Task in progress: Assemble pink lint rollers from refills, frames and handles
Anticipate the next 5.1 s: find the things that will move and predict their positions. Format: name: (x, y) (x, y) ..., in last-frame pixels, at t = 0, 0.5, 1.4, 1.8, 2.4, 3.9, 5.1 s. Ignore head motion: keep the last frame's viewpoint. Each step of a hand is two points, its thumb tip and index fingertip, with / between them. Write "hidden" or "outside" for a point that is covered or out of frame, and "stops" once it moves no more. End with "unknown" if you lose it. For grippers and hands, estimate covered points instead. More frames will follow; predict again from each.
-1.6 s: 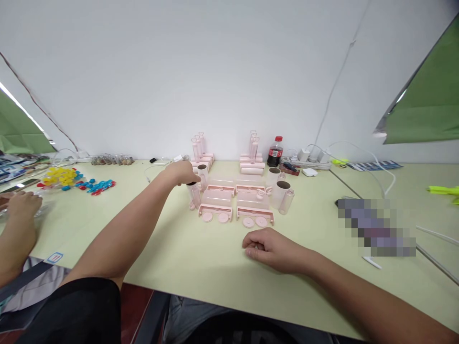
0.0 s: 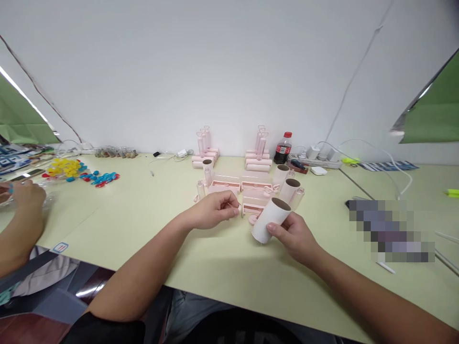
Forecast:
white lint refill roll: (270, 221) (261, 231) (261, 231) (261, 231) (263, 218) (264, 218) (269, 224)
round pink end cap: hidden (231, 250) (204, 307) (191, 334) (244, 196) (254, 206) (265, 201)
left hand: (240, 212)/(237, 211) (247, 206)/(241, 208) (207, 324)/(216, 318) (192, 335)/outside (255, 206)/(253, 192) (256, 222)/(255, 189) (217, 225)/(216, 229)
right hand: (266, 222)/(263, 219) (254, 234)/(246, 218) (256, 235)/(254, 230) (256, 234)/(250, 224) (257, 227)/(252, 211) (258, 225)/(253, 212) (265, 217)/(266, 198)

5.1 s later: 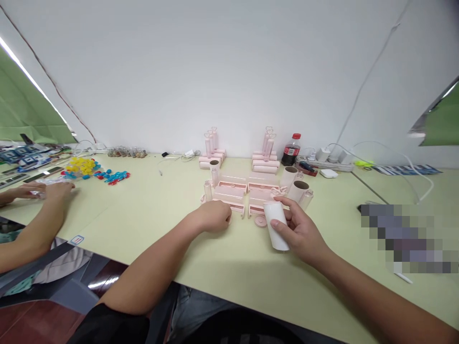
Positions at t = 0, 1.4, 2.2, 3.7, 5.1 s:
white lint refill roll: (276, 226) (272, 206) (268, 205) (278, 216) (270, 226)
round pink end cap: (273, 203) hidden hidden (298, 221) hidden
pink roller frame: (234, 206) hidden hidden (237, 221) (265, 204)
left hand: (223, 225)/(222, 229) (251, 202)/(241, 200) (251, 200)/(245, 195) (234, 220)/(232, 221) (267, 204)/(265, 198)
right hand: (272, 219)/(273, 200) (288, 205)/(293, 216) (288, 208)/(281, 219) (302, 218)/(272, 204) (277, 205)/(251, 210)

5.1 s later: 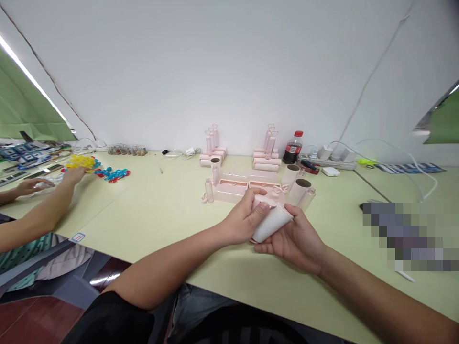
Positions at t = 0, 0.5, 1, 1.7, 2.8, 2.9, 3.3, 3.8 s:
pink roller frame: (267, 202) (269, 210) (274, 214) (273, 214) (255, 232) (253, 232) (251, 233) (253, 239)
left hand: (269, 202)/(266, 196) (274, 216)/(275, 206) (278, 219)/(276, 211) (274, 220)/(273, 213) (270, 193)/(266, 195) (270, 193)/(265, 195) (266, 191)/(262, 195) (263, 195)/(263, 197)
right hand: (279, 203)/(252, 208) (279, 207)/(256, 215) (278, 209)/(259, 213) (275, 211)/(259, 216) (274, 199)/(262, 197) (271, 201)/(263, 198) (266, 208)/(264, 202) (255, 231)/(266, 201)

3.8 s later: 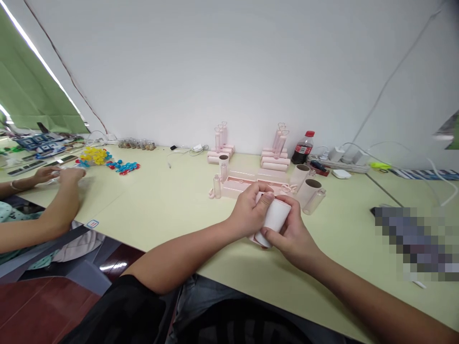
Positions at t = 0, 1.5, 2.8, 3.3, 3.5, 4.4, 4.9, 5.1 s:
white lint refill roll: (275, 218) (281, 226) (298, 221) (291, 222) (287, 224) (330, 198) (345, 214) (357, 223)
pink roller frame: (260, 235) (266, 226) (283, 220) (276, 221) (274, 222) (314, 206) (323, 217) (335, 225)
clear pink handle: (217, 186) (217, 186) (264, 214) (260, 216) (259, 217) (280, 214) (288, 216) (295, 218)
pink handle plug with hanging loop: (212, 194) (212, 194) (212, 194) (212, 194) (212, 194) (212, 194) (215, 192) (256, 207)
left hand: (272, 193)/(272, 195) (266, 196)/(269, 192) (271, 224)/(276, 214) (268, 225)/(271, 217) (269, 227)/(271, 220) (268, 201)/(265, 203) (221, 195)/(216, 195) (255, 209)/(247, 206)
right hand: (262, 227)/(274, 199) (274, 227)/(281, 195) (290, 214)/(289, 192) (282, 219)/(288, 195) (279, 221)/(285, 196) (290, 205)/(280, 204) (284, 216)/(288, 210) (291, 215)/(288, 211)

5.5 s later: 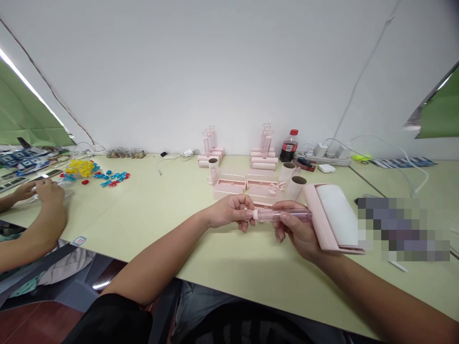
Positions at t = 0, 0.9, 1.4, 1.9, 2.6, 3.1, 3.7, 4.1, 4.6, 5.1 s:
white lint refill roll: (339, 216) (353, 225) (350, 199) (321, 205) (248, 203) (251, 204) (253, 201) hidden hidden hidden
pink roller frame: (320, 219) (334, 230) (335, 212) (301, 210) (255, 214) (257, 213) (257, 213) (270, 199) (252, 166) (239, 142)
clear pink handle: (284, 216) (295, 225) (296, 215) (283, 232) (272, 239) (274, 240) (274, 242) (276, 236) (252, 165) (240, 127)
pink handle plug with hanging loop: (252, 214) (261, 223) (268, 221) (272, 244) (292, 266) (291, 267) (290, 269) (286, 262) (255, 158) (241, 110)
translucent roller cover: (228, 192) (228, 192) (228, 192) (231, 195) (240, 183) (245, 193) (250, 199) (259, 188) (247, 163) (240, 148)
left hand: (255, 215)/(252, 214) (266, 221)/(264, 228) (272, 217)/(270, 231) (230, 198)/(233, 185) (235, 189)/(241, 181) (241, 201)/(249, 188) (249, 209)/(256, 196) (264, 229)/(272, 222) (305, 207)/(306, 200) (240, 118)/(241, 111)
right hand: (279, 212)/(273, 209) (282, 223)/(274, 220) (284, 212)/(279, 213) (274, 223)/(276, 225) (259, 231)/(261, 232) (257, 228)/(262, 232) (258, 228)/(261, 232) (266, 217)/(264, 223) (284, 212)/(273, 227) (267, 233)/(260, 233)

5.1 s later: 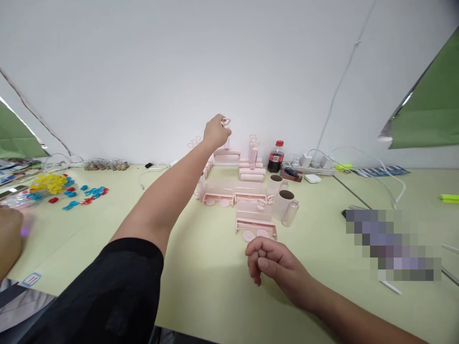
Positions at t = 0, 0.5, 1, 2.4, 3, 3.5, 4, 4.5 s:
clear pink handle: (227, 139) hidden hidden (229, 149) stops
pink handle plug with hanging loop: (226, 122) (228, 134) hidden (229, 137) stops
translucent roller cover: (220, 185) (220, 185) (220, 185) (220, 185) (220, 185) (220, 185) (225, 183) (246, 215)
left hand: (226, 130)/(227, 123) (228, 141)/(227, 133) (235, 142)/(233, 134) (206, 183)/(200, 180) (218, 182)/(219, 172) (214, 195)/(223, 186) (218, 186)/(225, 176) (244, 225)/(235, 183)
right hand: (256, 261)/(248, 259) (248, 276)/(240, 269) (245, 278)/(241, 268) (244, 269)/(242, 268) (243, 274)/(242, 269) (243, 274)/(243, 270) (243, 270)/(242, 268) (256, 233)/(256, 240)

